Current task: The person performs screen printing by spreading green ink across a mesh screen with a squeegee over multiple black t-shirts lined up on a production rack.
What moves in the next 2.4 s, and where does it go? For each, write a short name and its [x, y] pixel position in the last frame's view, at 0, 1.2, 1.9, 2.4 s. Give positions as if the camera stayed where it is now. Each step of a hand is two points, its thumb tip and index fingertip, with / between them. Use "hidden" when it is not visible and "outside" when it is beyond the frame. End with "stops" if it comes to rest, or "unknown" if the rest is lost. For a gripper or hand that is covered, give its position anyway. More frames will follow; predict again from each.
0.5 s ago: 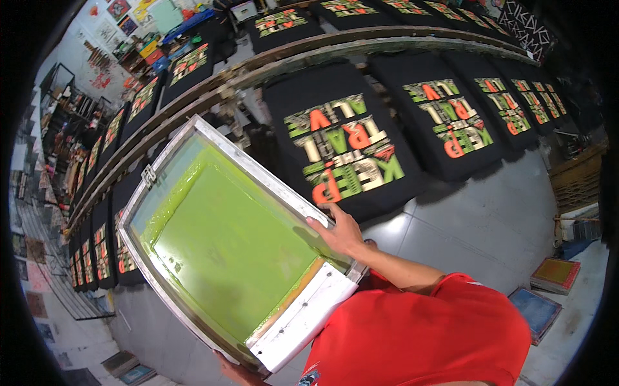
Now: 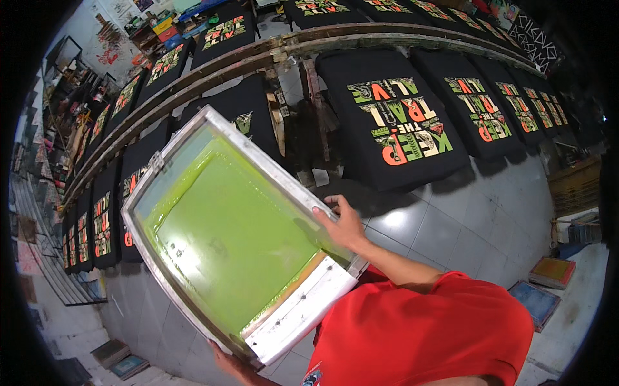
aluminum screen printing frame with green mesh: [235, 234] [206, 165] [201, 161] [208, 163]
metal-handled squeegee: [300, 308] [242, 245] [236, 244] [234, 244]
left hand: [207, 342]/[219, 338] [177, 231]/[184, 235] [175, 231]/[176, 228] [174, 231]/[169, 219]
right hand: [315, 211]/[328, 207] [311, 173]/[320, 181] [290, 186]/[309, 170] [270, 250]/[264, 238]

